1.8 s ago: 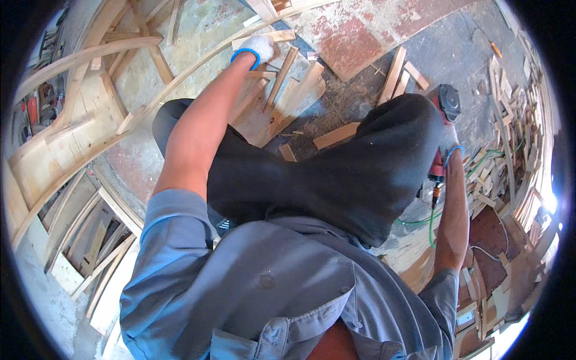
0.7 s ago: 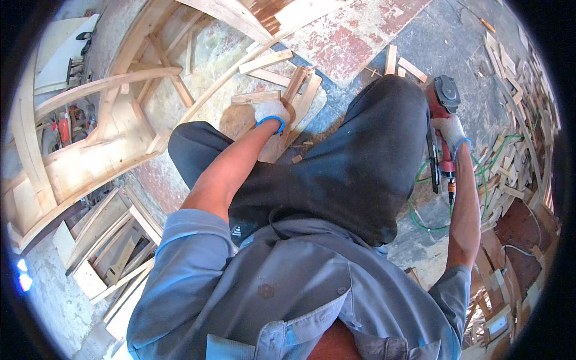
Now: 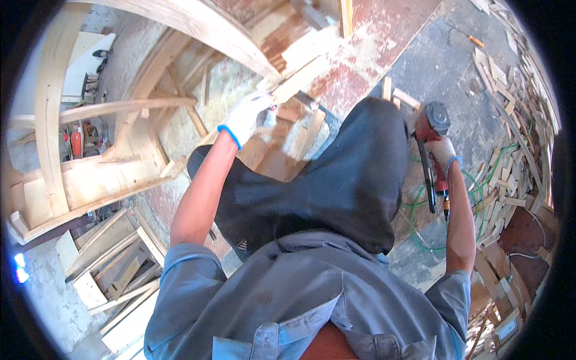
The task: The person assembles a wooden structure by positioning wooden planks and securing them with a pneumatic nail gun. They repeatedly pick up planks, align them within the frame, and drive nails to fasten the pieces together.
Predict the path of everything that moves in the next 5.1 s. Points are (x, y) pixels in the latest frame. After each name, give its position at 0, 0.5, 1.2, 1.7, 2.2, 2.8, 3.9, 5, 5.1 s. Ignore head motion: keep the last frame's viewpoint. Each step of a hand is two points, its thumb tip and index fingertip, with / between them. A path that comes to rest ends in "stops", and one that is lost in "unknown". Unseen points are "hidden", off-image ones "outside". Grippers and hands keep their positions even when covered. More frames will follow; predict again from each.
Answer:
red pneumatic nail gun: (433, 135) (423, 127) (425, 122) hidden hidden hidden hidden hidden hidden
green air hose: (419, 239) (463, 183) (469, 188) (436, 125) (404, 85) (367, 62) (272, 48) (264, 49) (264, 47)
right hand: (427, 146)/(427, 147) (418, 141)/(418, 139) (415, 129)/(414, 123) unknown

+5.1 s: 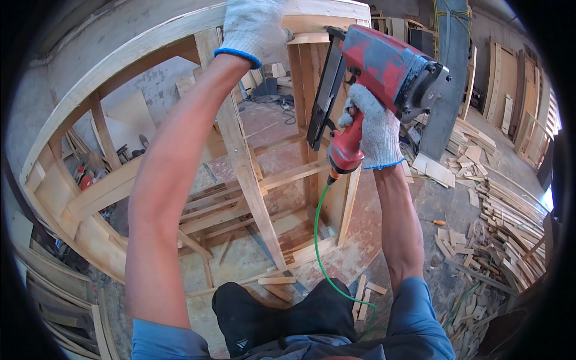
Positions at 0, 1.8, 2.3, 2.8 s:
red pneumatic nail gun: (373, 81) (324, 93) (314, 86) (316, 90)
green air hose: (324, 270) (368, 274) (422, 254) (416, 255)
narrow wooden plank: (311, 23) (270, 27) stops
left hand: (287, 28)/outside (178, 132)/(174, 138) stops
right hand: (350, 88)/(350, 91) (331, 119)/(340, 63) (331, 109)/(320, 70) (329, 112)/(325, 77)

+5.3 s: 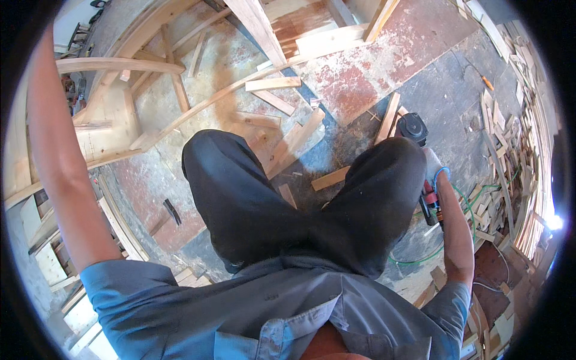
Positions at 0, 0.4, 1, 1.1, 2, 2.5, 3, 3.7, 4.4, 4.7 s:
red pneumatic nail gun: (417, 148) (413, 154) (416, 134) (407, 118) (368, 77) (376, 85) (374, 82) (377, 79) (371, 84) (358, 87)
green air hose: (428, 258) (422, 257) (444, 198) (431, 189) (403, 182) (401, 186) (400, 185) (399, 185) (397, 187) (395, 188)
right hand: (408, 159)/(408, 161) (409, 163)/(411, 165) (409, 144)/(408, 148) (401, 122)/(399, 128) (368, 75)/(364, 77) (378, 85)/(374, 86) (376, 80)/(372, 83) (380, 78)/(376, 78) (371, 82)/(368, 85) (358, 84)/(354, 88)

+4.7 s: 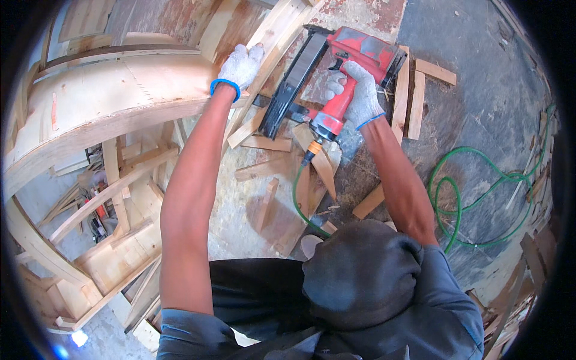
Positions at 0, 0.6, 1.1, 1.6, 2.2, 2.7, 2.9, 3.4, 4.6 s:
red pneumatic nail gun: (347, 68) (321, 104) (361, 104) (391, 117) (406, 123) stops
green air hose: (455, 184) (449, 189) (454, 193) (467, 202) stops
short pale wooden plank: (266, 143) (266, 143) (266, 143) (266, 143) (266, 143) (286, 134) (275, 133) (278, 132) (286, 139)
short wooden block: (261, 169) (261, 169) (261, 169) (261, 169) (261, 169) (261, 169) (261, 169) (261, 169) (247, 166)
left hand: (260, 45)/(244, 57) (255, 43)/(248, 48) (261, 43)/(249, 43) (279, 120)/(278, 106) (247, 155)/(251, 139) (268, 149)/(266, 137) (264, 135)/(278, 134) (269, 145)/(269, 144) (246, 166)/(244, 166)
right hand: (344, 64)/(344, 72) (320, 99)/(317, 106) (363, 100)/(362, 105) (398, 110)/(397, 124) (417, 120)/(397, 114) (416, 120)/(399, 118) (417, 120)/(399, 117) (416, 120)/(399, 118) (417, 119)/(407, 126)

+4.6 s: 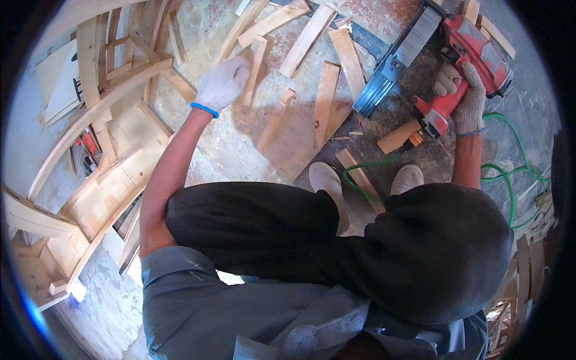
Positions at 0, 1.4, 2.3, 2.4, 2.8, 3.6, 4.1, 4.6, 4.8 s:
green air hose: (502, 173) (502, 173) (516, 154) (521, 162) (503, 174) stops
wooden plank with a knot: (326, 103) (312, 57) (291, 13) outside outside outside outside outside outside
left hand: (253, 73)/(250, 74) (296, 31)/(322, 39) (312, 13)/(313, 4) (314, 9)/outside outside outside outside outside outside
right hand: (467, 65)/(455, 68) (463, 66)/(457, 71) (466, 62)/(459, 75) (464, 64)/(458, 76) (460, 64)/(451, 64) (459, 64)/(448, 66) (455, 63)/(447, 62) stops

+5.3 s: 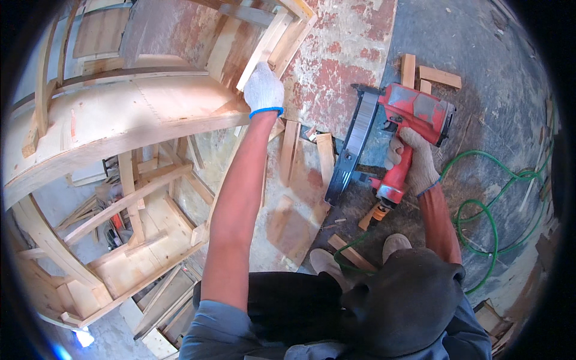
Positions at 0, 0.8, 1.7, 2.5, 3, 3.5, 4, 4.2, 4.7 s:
red pneumatic nail gun: (403, 128) (343, 72) (348, 87) (278, 131) (269, 128) (262, 125) (265, 125) (273, 135) (359, 82)
green air hose: (483, 207) (467, 196) (477, 187) (470, 152) (474, 156) (478, 154) (479, 157) (477, 155) (487, 172)
wooden plank with a knot: (285, 50) (279, 52) (278, 55) (277, 56) (275, 59) (273, 63) (274, 63) (273, 66) (280, 52)
left hand: (270, 73)/(266, 70) (272, 73)/(267, 70) (281, 60)/(268, 56) (282, 60)/(272, 58) (282, 60)/(270, 57) (274, 63)/(263, 62) (278, 61)/(267, 56) (276, 63)/(265, 64) (281, 56)/(263, 50)
right hand: (403, 128)/(400, 136) (343, 68)/(343, 75) (334, 122)/(335, 118) (298, 141)/(301, 126) (281, 142)/(288, 124) (273, 145)/(279, 122) (276, 144)/(281, 123) (286, 152)/(293, 135) (354, 100)/(354, 100)

